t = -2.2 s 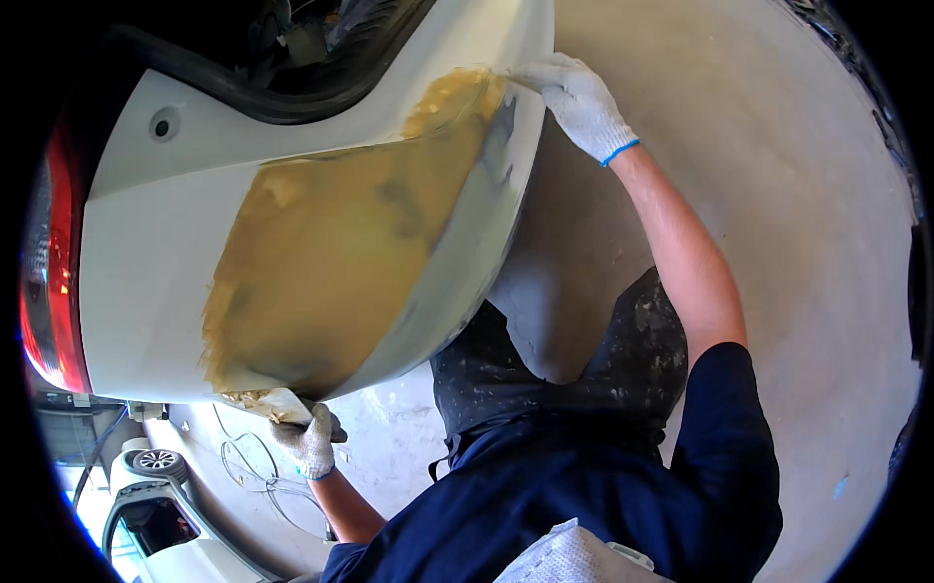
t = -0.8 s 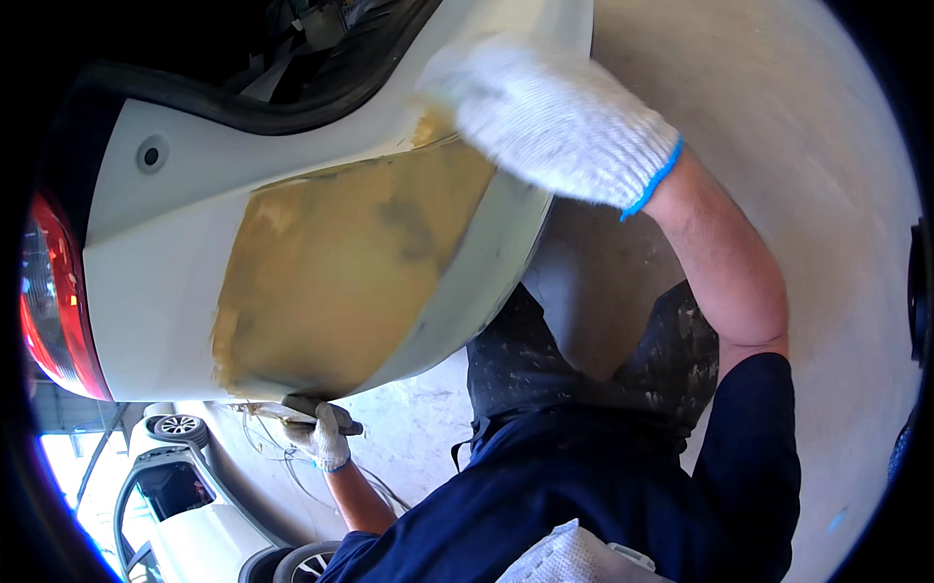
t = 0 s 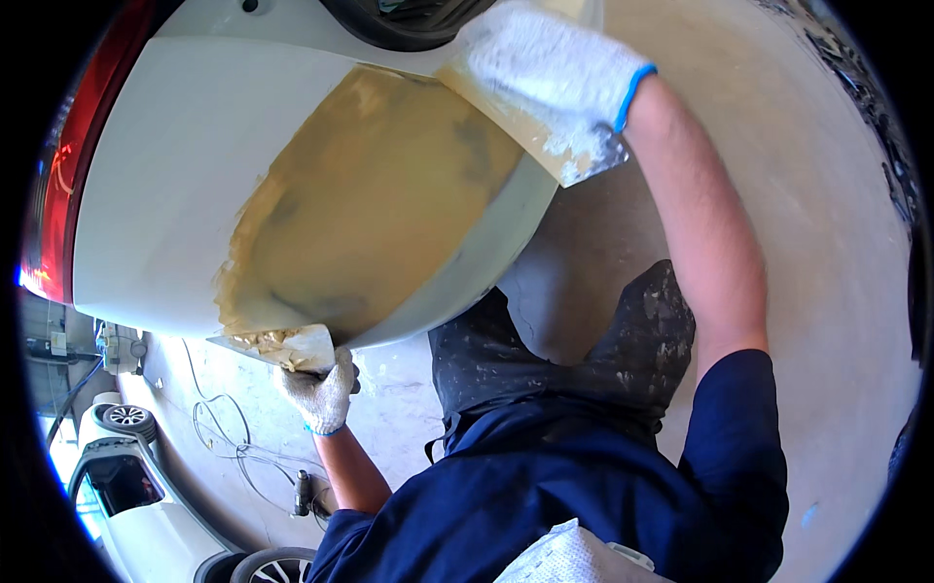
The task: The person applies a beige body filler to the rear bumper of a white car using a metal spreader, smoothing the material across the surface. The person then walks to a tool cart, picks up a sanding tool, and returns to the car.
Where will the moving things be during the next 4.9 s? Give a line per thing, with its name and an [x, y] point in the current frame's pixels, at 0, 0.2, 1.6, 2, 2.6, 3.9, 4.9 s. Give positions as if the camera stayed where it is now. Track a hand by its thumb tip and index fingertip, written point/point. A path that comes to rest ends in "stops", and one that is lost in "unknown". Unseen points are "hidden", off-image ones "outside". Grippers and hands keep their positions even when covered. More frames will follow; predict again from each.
triangular putty knife with filler: [289, 348] [297, 329] [538, 290] [537, 295] [556, 332] [548, 304] [558, 306]
wide rectangular filler-coated spreader: [533, 131] [587, 100] [611, 325] [609, 325] [615, 361] [608, 303] [640, 279]
left hand: [343, 349]/[327, 346] [348, 334]/[337, 335] [546, 350]/[538, 328] [550, 356]/[540, 339] [551, 400]/[550, 379] [549, 359]/[539, 340] [552, 358]/[544, 335]
right hand: [476, 66]/[478, 64] [531, 54]/[536, 63] [622, 303]/[607, 276] [622, 298]/[608, 276] [623, 315]/[604, 305] [630, 303]/[615, 281] [667, 281]/[654, 252]

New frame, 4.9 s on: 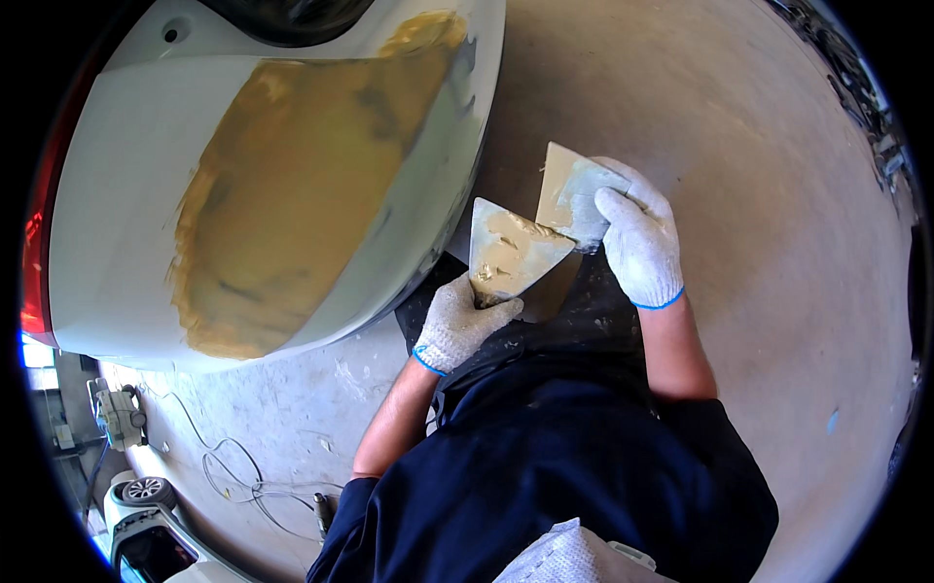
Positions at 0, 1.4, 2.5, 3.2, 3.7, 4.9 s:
triangular putty knife with filler: [509, 252] [511, 257] [528, 260] [476, 412] [454, 381] [189, 434]
wide rectangular filler-coated spreader: [576, 197] [593, 295] [578, 226] [566, 291] [638, 318] [170, 381]
left hand: [516, 305]/[503, 285] [531, 312]/[524, 297] [543, 300]/[535, 297] [474, 442]/[453, 433] [470, 437]/[445, 410] [194, 436]/[207, 434]
right hand: [604, 191]/[584, 168] [573, 256]/[559, 239] [591, 215]/[583, 207] [571, 290]/[575, 291] [649, 303]/[647, 292] [163, 369]/[161, 370]

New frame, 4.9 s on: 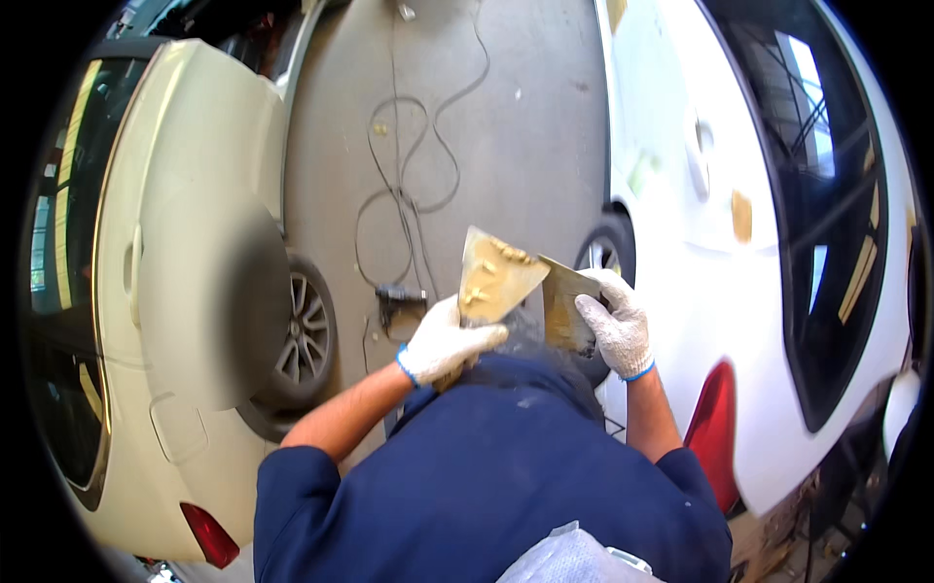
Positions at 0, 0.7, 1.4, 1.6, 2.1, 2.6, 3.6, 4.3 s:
triangular putty knife with filler: [493, 278] outside outside outside outside outside outside outside
wide rectangular filler-coated spreader: [569, 306] outside outside outside outside outside outside outside
left hand: [509, 339]/[501, 325] outside outside outside outside outside outside outside
right hand: [584, 298]/[580, 277] outside outside outside outside outside outside outside

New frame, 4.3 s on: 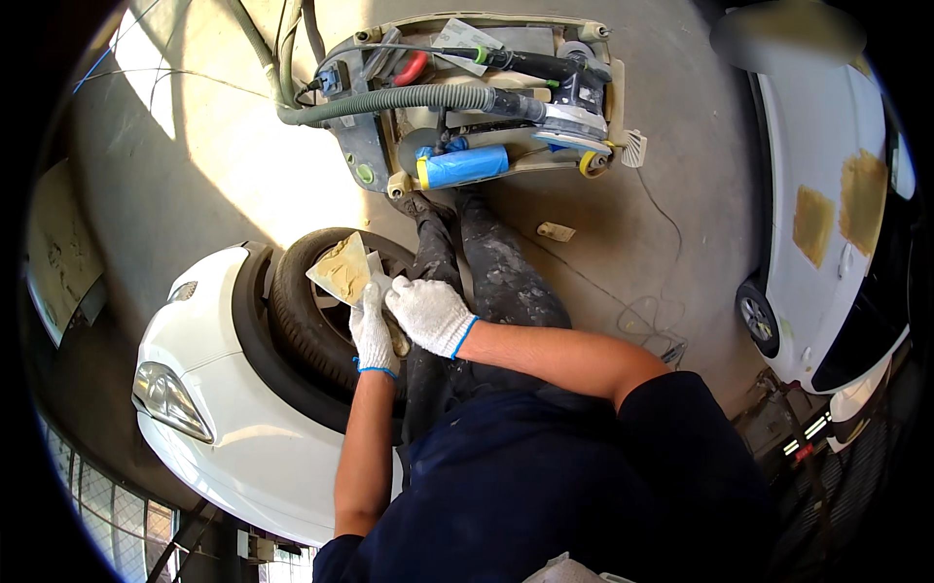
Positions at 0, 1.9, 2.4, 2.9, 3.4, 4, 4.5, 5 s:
triangular putty knife with filler: [343, 271] [339, 296] [341, 286] [346, 289] [354, 289] [356, 286] [362, 280] [366, 283]
small gray metal spreader: [384, 286] [394, 324] [392, 317] [397, 320] [402, 321] [404, 320] [411, 317] [416, 317]
orbital sander with hose: [575, 102] [570, 78] [577, 173] [600, 111] [569, 93] stops
blue masking film roll with yellow edge: [463, 166] [463, 166] [463, 166] [463, 166] [463, 166] [443, 264] [475, 160] [482, 157]
left hand: [371, 286]/[376, 281] [374, 312]/[377, 313] [376, 309]/[378, 310] [378, 306]/[381, 308] [387, 309]/[385, 305] [389, 307]/[385, 305] [395, 304]/[391, 298] [400, 307]/[401, 307]
right hand: [402, 308]/[404, 301] [523, 90]/[513, 69] [528, 208]/[522, 182] [549, 132]/[539, 112] [507, 161]/[495, 142] [473, 256]/[461, 245] [492, 180]/[483, 160] [463, 57]/[478, 33]

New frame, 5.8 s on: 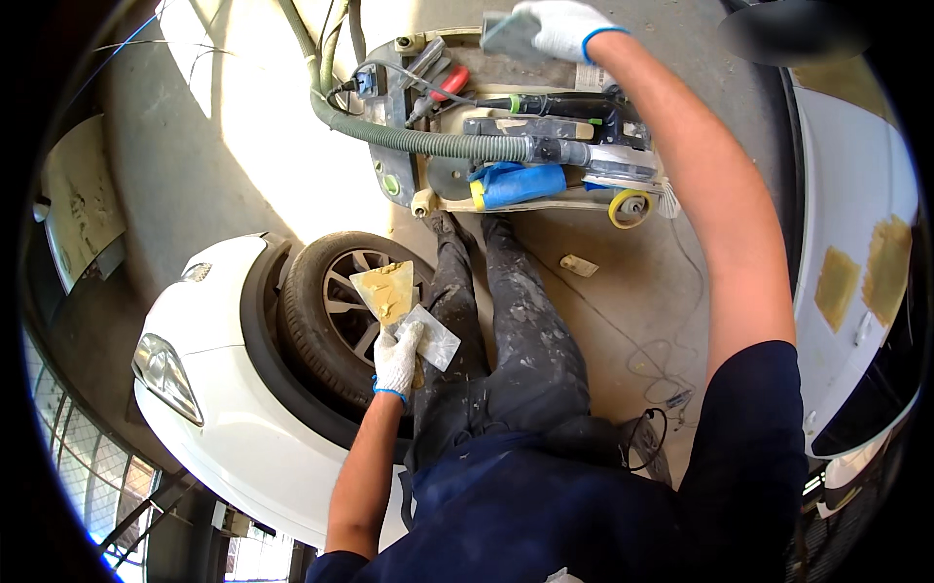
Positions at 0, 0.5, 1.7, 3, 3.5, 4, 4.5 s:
triangular putty knife with filler: [385, 291] [380, 291] [365, 287] [230, 281] [399, 306] [607, 352] [794, 328]
small gray metal spreader: [432, 338] [425, 335] [409, 330] [261, 334] [395, 361] [670, 361] [771, 349]
orbital sander with hose: [616, 138] [614, 138] [632, 129] [619, 145] [619, 145] [619, 145] hidden
pale printed sandpaper sheet: [514, 36] [514, 61] [514, 61] [514, 61] hidden hidden hidden
left hand: [415, 322]/[415, 319] [410, 321]/[409, 317] [396, 323]/[393, 309] [252, 315]/[251, 305] [408, 351]/[392, 332] [589, 388]/[572, 366] [782, 345]/[780, 332]
right hand: [537, 44]/[517, 25] [598, 111]/[574, 83] [577, 140]/[573, 122] [522, 423]/[521, 416] [530, 419]/[529, 413] [562, 433]/[562, 427] [581, 447]/[577, 446]

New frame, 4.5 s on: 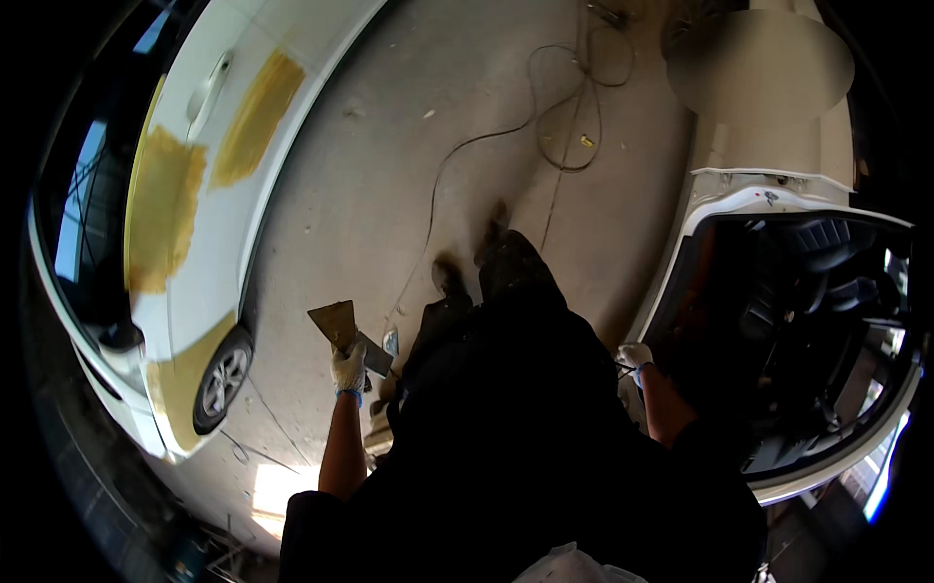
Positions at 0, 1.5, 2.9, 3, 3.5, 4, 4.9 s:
triangular putty knife with filler: [337, 325] outside hidden hidden hidden hidden hidden
left hand: [361, 341]/[356, 337] outside unknown
right hand: [610, 356]/[610, 360] outside unknown

